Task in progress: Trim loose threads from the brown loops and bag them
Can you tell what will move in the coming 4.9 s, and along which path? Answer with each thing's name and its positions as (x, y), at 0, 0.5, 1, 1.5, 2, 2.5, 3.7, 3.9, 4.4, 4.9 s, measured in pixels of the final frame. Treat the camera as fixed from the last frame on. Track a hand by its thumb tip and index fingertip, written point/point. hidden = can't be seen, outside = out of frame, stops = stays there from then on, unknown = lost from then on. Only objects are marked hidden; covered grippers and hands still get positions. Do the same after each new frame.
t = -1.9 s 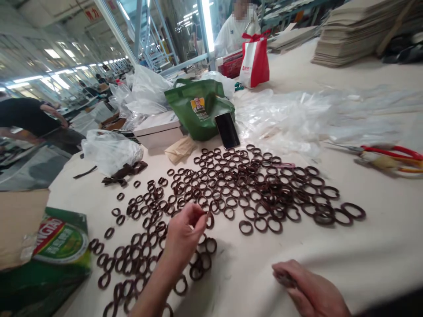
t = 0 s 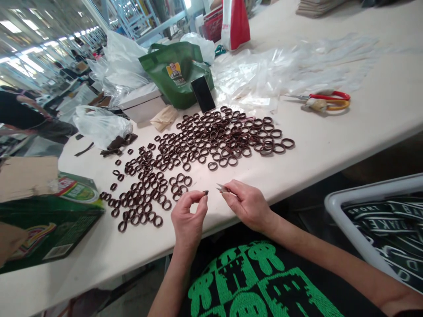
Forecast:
small metal thread snips: (225, 189) (217, 194) (216, 193) (220, 192) (236, 186) (252, 176) (205, 188) (207, 187) (209, 189) (214, 191)
brown loop: (204, 194) (205, 194) (206, 194) (209, 194) (196, 200) (156, 195) hidden hidden hidden hidden
brown loop: hidden hidden hidden hidden hidden hidden (191, 192) (195, 191) (201, 200) (206, 207)
left hand: (204, 197)/(205, 197) (204, 198)/(206, 201) (205, 197)/(207, 201) (208, 199)/(208, 202) (197, 205)/(196, 207) (159, 194)/(160, 193) (191, 197)/(191, 199) (195, 199)/(195, 199) (195, 200)/(198, 196) (202, 206)/(204, 209)
right hand: (224, 193)/(224, 198) (216, 198)/(220, 197) (217, 196)/(220, 199) (218, 196)/(221, 198) (235, 192)/(236, 187) (249, 181)/(251, 176) (192, 197)/(198, 197) (195, 195)/(202, 197) (203, 197)/(203, 198) (207, 202)/(206, 197)

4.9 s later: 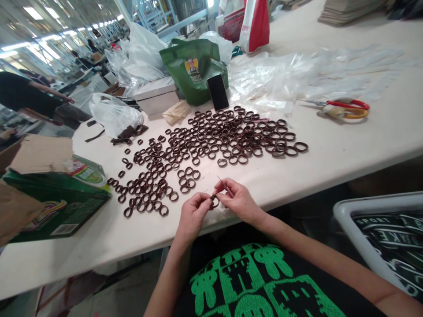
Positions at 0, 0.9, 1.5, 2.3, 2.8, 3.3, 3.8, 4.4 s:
small metal thread snips: (224, 186) (223, 191) (216, 192) (226, 190) (223, 202) (222, 203) (228, 194) (225, 207)
brown loop: (215, 201) (205, 196) (210, 194) (212, 208) (216, 208) (217, 208) (221, 210) (221, 219)
left hand: (211, 199)/(213, 202) (204, 194)/(205, 195) (209, 197)/(211, 198) (211, 203)/(211, 212) (214, 205)/(217, 209) (216, 207)/(219, 212) (219, 204)/(219, 212) (211, 217)/(211, 218)
right hand: (217, 195)/(216, 191) (220, 193)/(221, 197) (217, 194)/(222, 199) (225, 196)/(224, 202) (222, 206)/(225, 211) (223, 208)/(227, 212) (221, 199)/(225, 205) (217, 218)/(223, 218)

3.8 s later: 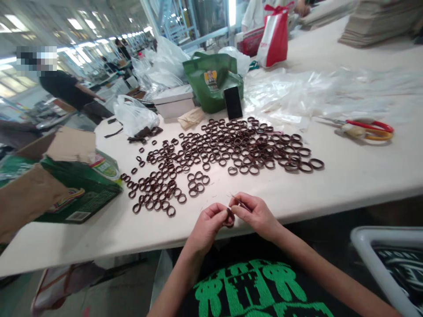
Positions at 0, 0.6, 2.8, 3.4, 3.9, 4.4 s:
small metal thread snips: (238, 202) (233, 214) hidden (241, 180) (244, 180) (245, 182)
brown loop: (229, 217) (227, 226) (224, 182) stops
brown loop: hidden hidden (138, 182) (126, 197) (124, 198) (138, 192)
left hand: (228, 210)/(228, 218) (218, 222)/(218, 223) (138, 187)/(143, 184) (127, 196)/(128, 192) (126, 198)/(125, 196) (144, 198)/(146, 197)
right hand: (231, 206)/(234, 212) (224, 224)/(230, 225) unknown

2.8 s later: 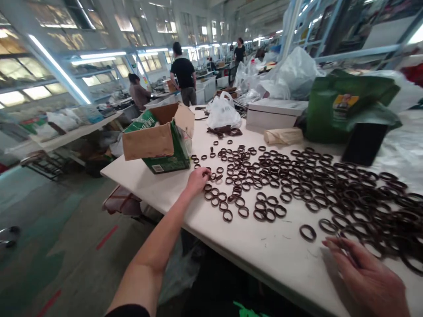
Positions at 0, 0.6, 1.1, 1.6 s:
brown loop: (208, 171) (191, 176) (189, 176) (203, 179)
left hand: (206, 175)/(210, 175) (193, 177)/(194, 173) (191, 177)/(191, 175) (205, 187)/(206, 187)

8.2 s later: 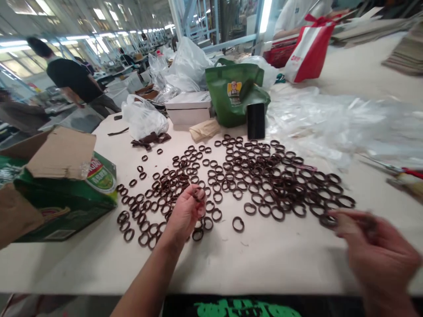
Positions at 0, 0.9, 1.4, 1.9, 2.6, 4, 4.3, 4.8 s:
small metal thread snips: hidden (272, 266) (271, 279) (252, 280) (250, 291) (249, 287) (249, 306) (255, 316)
brown loop: (200, 195) (255, 281) (243, 279) (244, 303) (227, 290) (227, 277) (230, 284) (237, 297)
left hand: (205, 191)/(198, 196) (250, 272)/(257, 272) (238, 279)/(239, 276) (243, 308)/(242, 298) (229, 294)/(228, 287) (227, 289)/(228, 284) (229, 297)/(228, 288) (234, 303)/(234, 300)

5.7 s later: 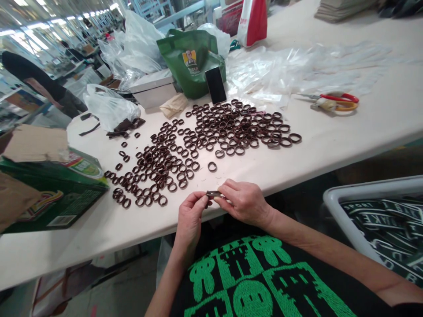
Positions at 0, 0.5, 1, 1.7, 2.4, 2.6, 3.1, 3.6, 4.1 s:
small metal thread snips: (215, 194) (217, 190) (224, 194) (228, 194) (230, 155) (233, 153) (234, 152) (237, 151) (238, 151)
brown loop: (209, 199) (209, 197) (217, 199) (217, 196) (221, 154) stops
left hand: (207, 196)/(208, 195) (206, 196)/(208, 195) (214, 203)/(217, 204) (219, 197)/(225, 194) (214, 183)/(215, 179) (201, 169)/(199, 159) (202, 150)/(201, 147) (217, 140)/(217, 137) (216, 151)/(218, 138)
right hand: (216, 196)/(222, 197) (218, 193)/(224, 196) (218, 203)/(222, 200) (225, 201)/(230, 197) (238, 157)/(230, 155) (240, 154)/(232, 152) (241, 154)/(234, 151) (245, 153)/(234, 147) (246, 152)/(234, 146)

